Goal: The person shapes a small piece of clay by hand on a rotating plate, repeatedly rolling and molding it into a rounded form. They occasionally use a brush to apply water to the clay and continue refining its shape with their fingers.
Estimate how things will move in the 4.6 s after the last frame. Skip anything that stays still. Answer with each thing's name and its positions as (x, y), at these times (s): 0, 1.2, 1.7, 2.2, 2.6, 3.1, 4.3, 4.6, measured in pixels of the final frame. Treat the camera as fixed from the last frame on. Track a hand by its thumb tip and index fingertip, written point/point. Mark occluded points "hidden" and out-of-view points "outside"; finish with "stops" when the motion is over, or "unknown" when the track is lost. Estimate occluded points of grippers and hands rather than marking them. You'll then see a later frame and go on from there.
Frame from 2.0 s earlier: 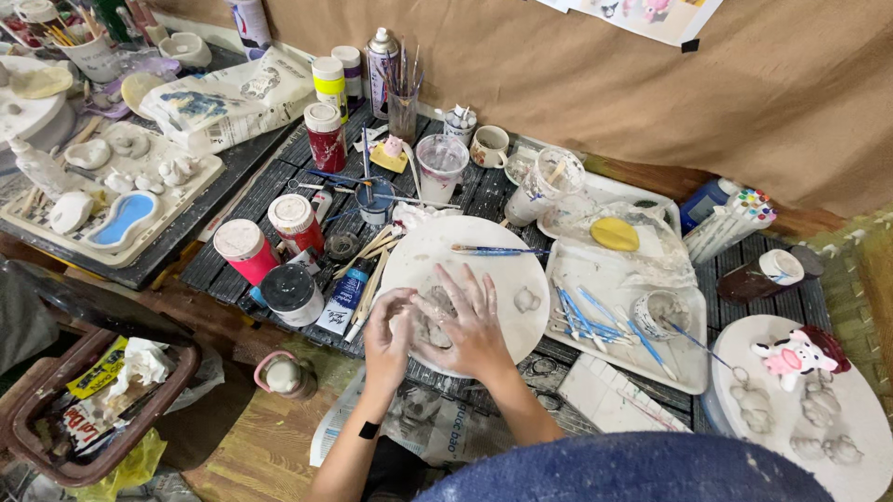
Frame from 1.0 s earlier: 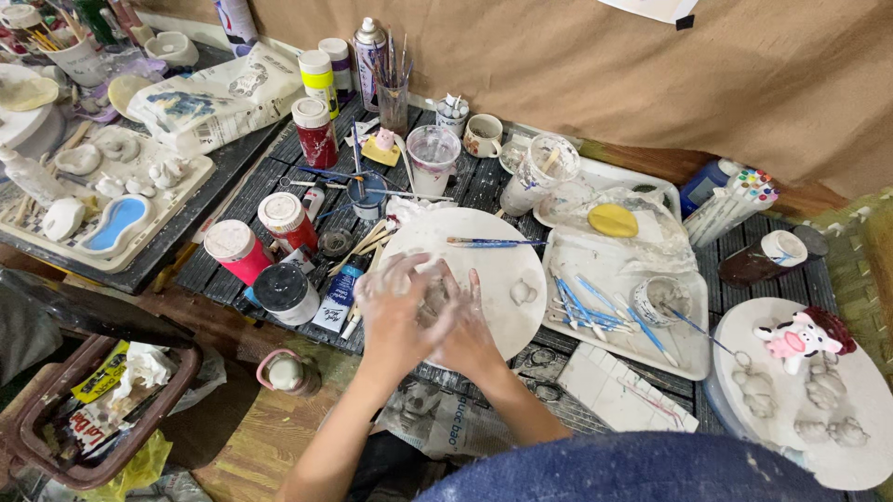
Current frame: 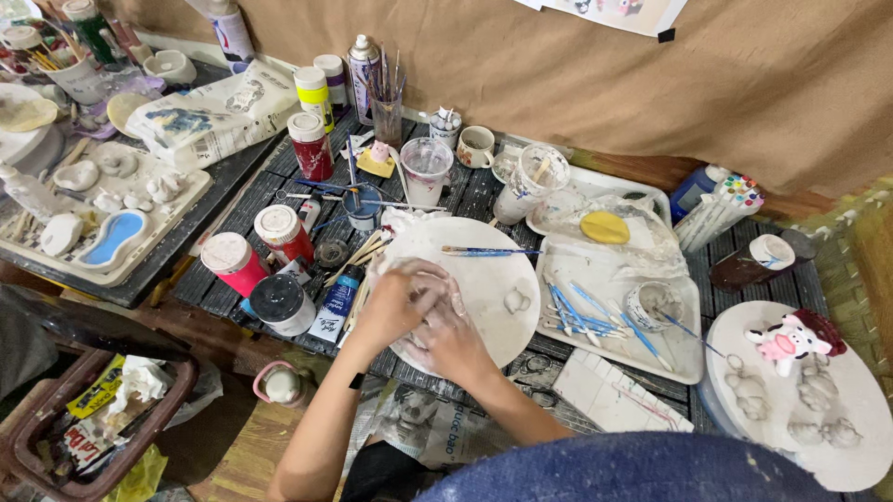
grey clay figure: (426, 310) (443, 324) (441, 328) (431, 320) (428, 321) (447, 323) (436, 318) (438, 320)
left hand: (442, 294)/(445, 292) (403, 270)/(416, 300) (408, 269)/(461, 271) (380, 272)/(417, 265) (357, 266)/(406, 270) (403, 275)/(446, 259) (369, 280)/(398, 261) (389, 284)/(417, 264)
right hand: (403, 345)/(406, 316) (429, 323)/(438, 299) (443, 321)/(438, 311) (444, 300)/(444, 293) (427, 311)/(420, 286) (449, 323)/(447, 314) (449, 316)/(442, 302) (436, 320)/(437, 304)

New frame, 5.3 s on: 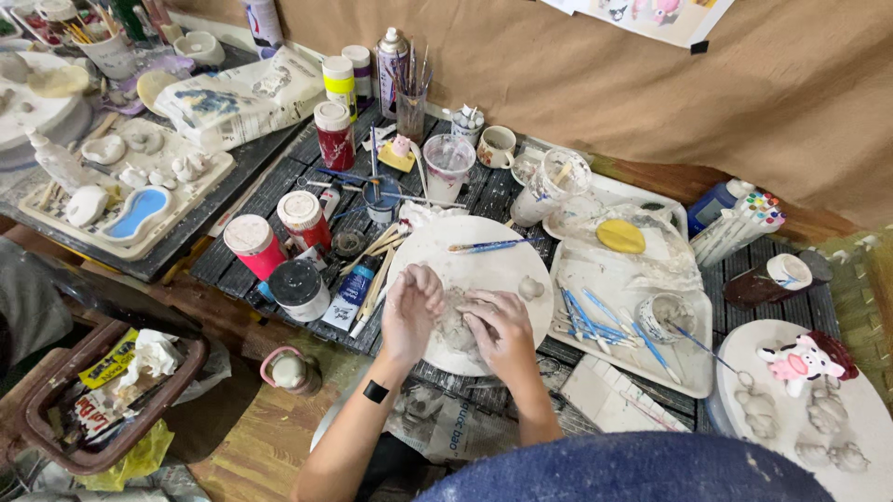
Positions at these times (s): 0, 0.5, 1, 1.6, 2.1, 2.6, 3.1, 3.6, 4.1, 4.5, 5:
left hand: (401, 271)/(415, 290) (432, 279)/(433, 295) (454, 297)/(455, 285) (459, 303)/(452, 297) (419, 282)/(421, 301) (446, 294)/(456, 301) (444, 309)/(446, 295) (463, 329)/(460, 307) (464, 330)/(464, 318) (394, 313)/(409, 287) (459, 333)/(462, 315)
right hand: (468, 316)/(464, 304) (454, 314)/(458, 294) (465, 306)/(469, 304) (472, 306)/(479, 300) (460, 325)/(460, 305) (460, 310)/(466, 304) (482, 315)/(474, 307) (481, 320)/(476, 301) (480, 324)/(477, 302) (446, 326)/(458, 321) (450, 339)/(459, 331)

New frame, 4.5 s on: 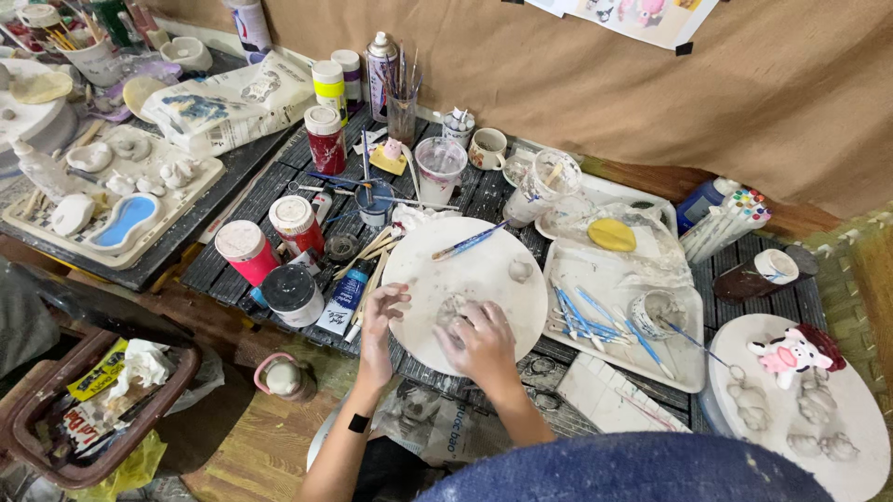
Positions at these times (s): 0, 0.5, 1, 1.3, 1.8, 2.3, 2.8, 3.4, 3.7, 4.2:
grey clay figure: (456, 315) (450, 321) (447, 320) (445, 321) (449, 320) (463, 314) (451, 320) (467, 344) (466, 330) (464, 327)
left hand: (384, 316)/(398, 289) (449, 333)/(452, 316) (468, 339)/(464, 327) (461, 337)/(463, 321) (449, 316)/(446, 309) (498, 326)/(490, 316) (454, 298)/(455, 282) (484, 380)/(475, 314) (478, 354)/(474, 307) (477, 341)/(472, 322)
right hand: (437, 327)/(449, 322) (441, 339)/(450, 332) (433, 343)/(437, 318) (439, 348)/(442, 336) (429, 348)/(432, 316) (430, 350)/(437, 300) (428, 340)/(440, 306) (501, 304)/(484, 329) (515, 302)/(498, 309) (493, 308)/(481, 312)

